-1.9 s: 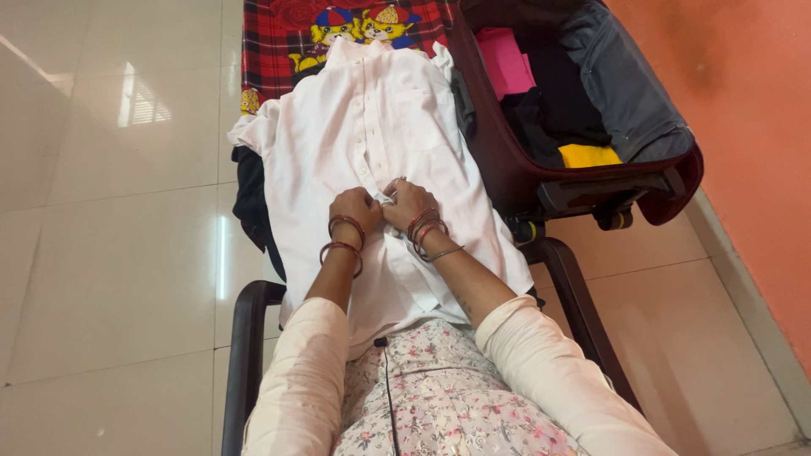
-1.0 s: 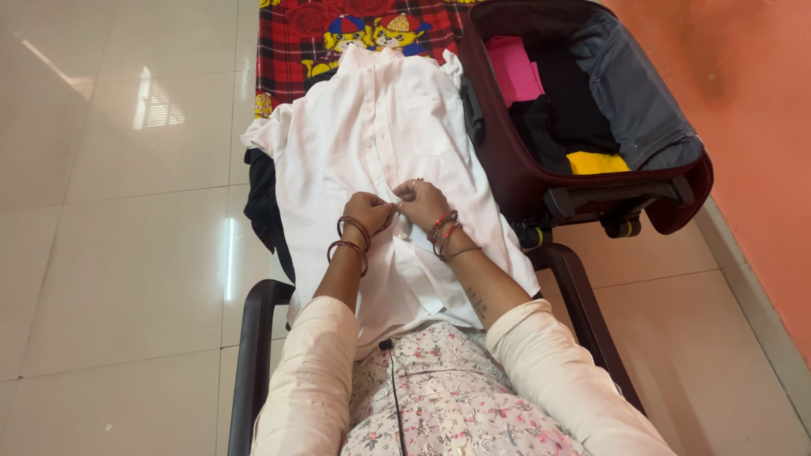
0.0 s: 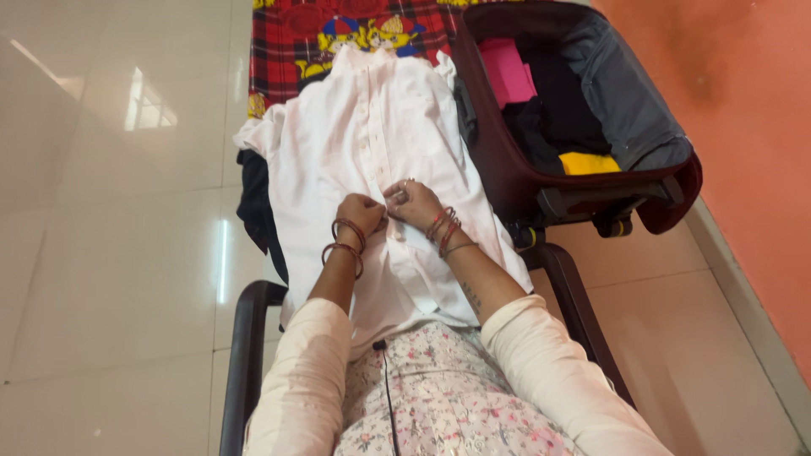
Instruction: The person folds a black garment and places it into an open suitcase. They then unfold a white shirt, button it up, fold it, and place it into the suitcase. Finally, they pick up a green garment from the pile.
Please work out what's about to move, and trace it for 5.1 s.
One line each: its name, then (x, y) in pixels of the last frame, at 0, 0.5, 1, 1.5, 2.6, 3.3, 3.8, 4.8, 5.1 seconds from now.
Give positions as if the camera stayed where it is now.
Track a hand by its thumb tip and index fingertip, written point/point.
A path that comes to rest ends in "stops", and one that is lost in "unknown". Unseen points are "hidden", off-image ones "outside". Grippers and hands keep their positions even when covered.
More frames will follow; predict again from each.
left hand: (383, 206)/(383, 212) (386, 205)/(382, 211) (385, 204)/(379, 210) (388, 210)/(387, 203) (385, 180)/(378, 190) (382, 178)/(378, 186) (382, 181)/(380, 189) (381, 183)/(377, 193) (378, 184)/(377, 195)
right hand: (388, 206)/(385, 193) (394, 208)/(393, 190) (394, 209)/(391, 196) (381, 180)/(396, 166) (394, 181)/(394, 167) (392, 181)/(393, 169) (393, 181)/(389, 177) (386, 190)/(387, 180) (384, 190)/(385, 181)

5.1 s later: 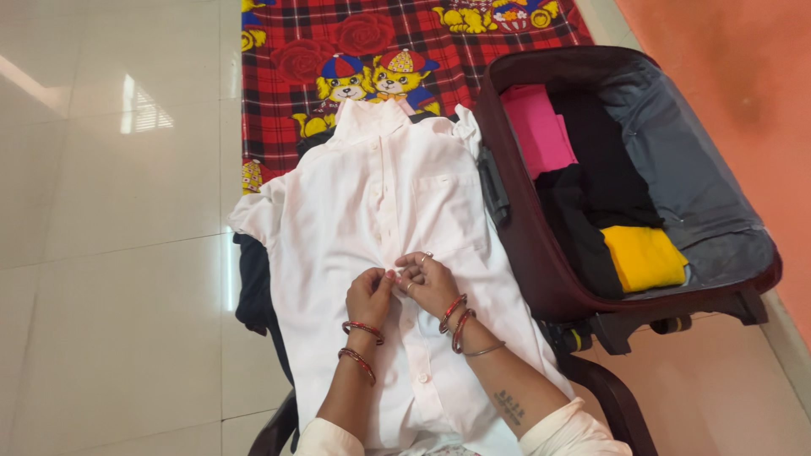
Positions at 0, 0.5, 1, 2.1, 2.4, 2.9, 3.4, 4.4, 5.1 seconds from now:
white button-up shirt: (393, 262) (391, 266) (394, 269) (405, 282) stops
left hand: (391, 270)/(390, 279) (387, 272)/(386, 279) (386, 302)/(363, 276) (281, 364)/(273, 332) (309, 407)/(308, 385) (376, 233)/(377, 229) (387, 244)/(383, 247) (402, 258)/(394, 265) (401, 256)/(397, 262)
right hand: (398, 278)/(398, 264) (401, 277)/(401, 261) (433, 283)/(437, 258) (536, 317)/(529, 292) (548, 344)/(539, 320) (395, 259)/(406, 237) (393, 253)/(396, 245) (407, 254)/(403, 231) (408, 256)/(404, 231)

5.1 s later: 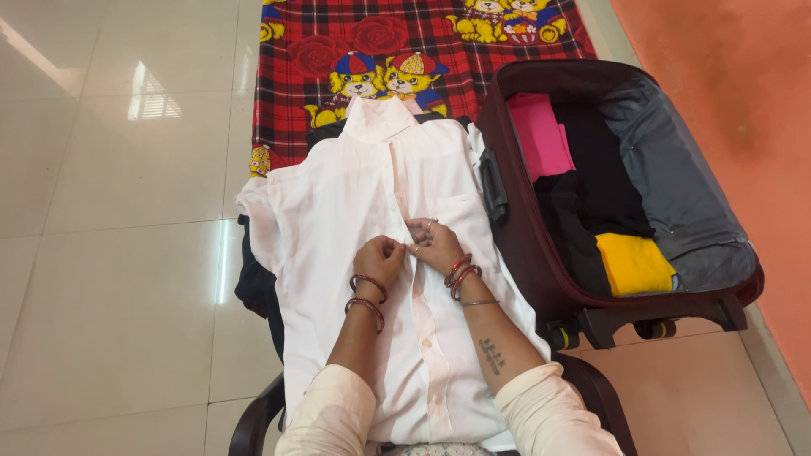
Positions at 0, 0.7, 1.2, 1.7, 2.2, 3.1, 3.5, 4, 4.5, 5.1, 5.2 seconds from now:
left hand: (403, 246)/(398, 252) (400, 241)/(395, 250) (398, 244)/(394, 249) (399, 244)/(392, 246) (398, 244)/(391, 245) (397, 241)/(394, 251) (396, 238)/(392, 248) (398, 238)/(392, 243) (409, 250)/(410, 224) (392, 223)/(391, 227) (392, 216)/(392, 221)
right hand: (409, 247)/(406, 223) (408, 248)/(405, 227) (405, 250)/(403, 228) (404, 251)/(402, 228) (403, 250)/(398, 228) (404, 252)/(398, 233) (404, 251)/(395, 232) (405, 250)/(398, 232) (409, 215)/(420, 197) (413, 205)/(418, 195) (410, 205)/(415, 194)

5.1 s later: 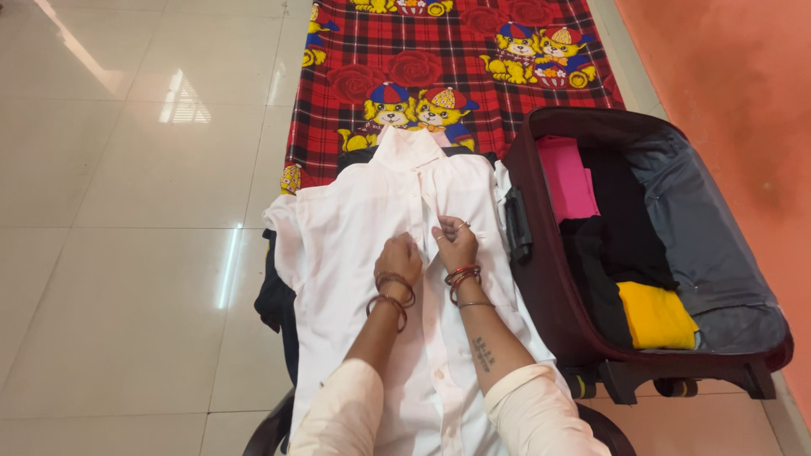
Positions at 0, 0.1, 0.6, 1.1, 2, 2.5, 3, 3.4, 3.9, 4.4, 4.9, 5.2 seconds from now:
left hand: (414, 245)/(412, 248) (414, 238)/(413, 243) (418, 234)/(411, 240) (418, 228)/(413, 234) stops
right hand: (435, 228)/(440, 219) (432, 229)/(437, 218) (425, 231)/(428, 214) (424, 229)/(425, 213) stops

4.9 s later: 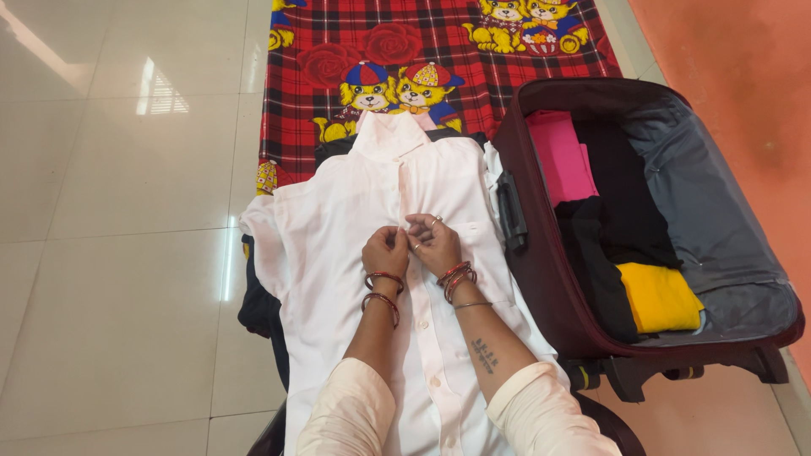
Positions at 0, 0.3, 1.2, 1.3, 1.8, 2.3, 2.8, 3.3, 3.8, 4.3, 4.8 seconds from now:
left hand: (402, 229)/(399, 233) (402, 229)/(400, 235) (404, 225)/(402, 235) (404, 225)/(402, 234) (402, 227)/(401, 236) (402, 229)/(401, 238) (401, 230)/(399, 238) (401, 231)/(398, 240) (403, 231)/(399, 239) (399, 229)/(393, 215) (413, 241)/(413, 220)
right hand: (409, 236)/(408, 218) (408, 237)/(408, 220) (409, 236)/(408, 217) (409, 236)/(408, 217) (409, 238)/(408, 221) (411, 239)/(407, 222) (410, 243)/(403, 225) (413, 242)/(406, 225) (413, 240)/(406, 225) (415, 222)/(432, 186) (416, 215)/(428, 199)

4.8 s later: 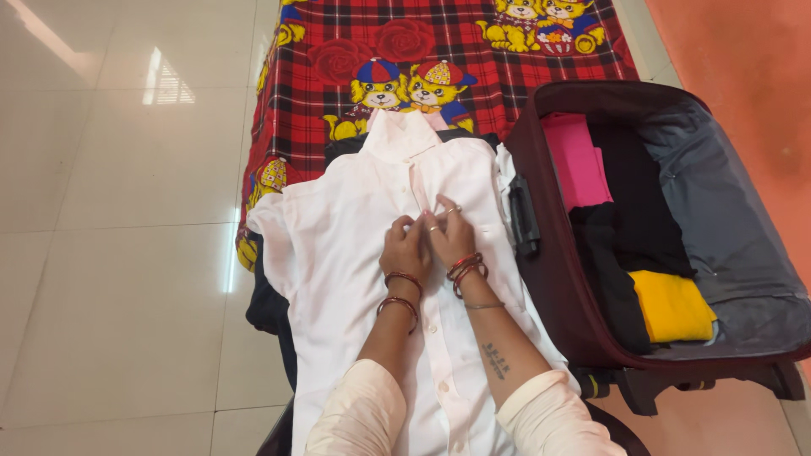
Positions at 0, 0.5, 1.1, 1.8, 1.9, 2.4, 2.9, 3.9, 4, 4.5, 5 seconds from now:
left hand: (422, 241)/(423, 220) (419, 229)/(422, 221) (413, 195)/(407, 182) (418, 195)/(407, 196) (418, 192)/(407, 196) (410, 184)/(408, 193) (410, 183)/(409, 193) (415, 188)/(414, 196) (413, 189)/(413, 196) (409, 189)/(412, 195) (408, 193)/(408, 193)
right hand: (426, 215)/(438, 199) (430, 188)/(437, 184) (430, 191)/(438, 185) (423, 188)/(429, 172) (424, 188)/(430, 170) (421, 188)/(427, 171) (424, 188)/(426, 173) (417, 197)/(424, 179) (417, 198)/(423, 179) (419, 194)/(421, 178) (419, 187)/(420, 181)

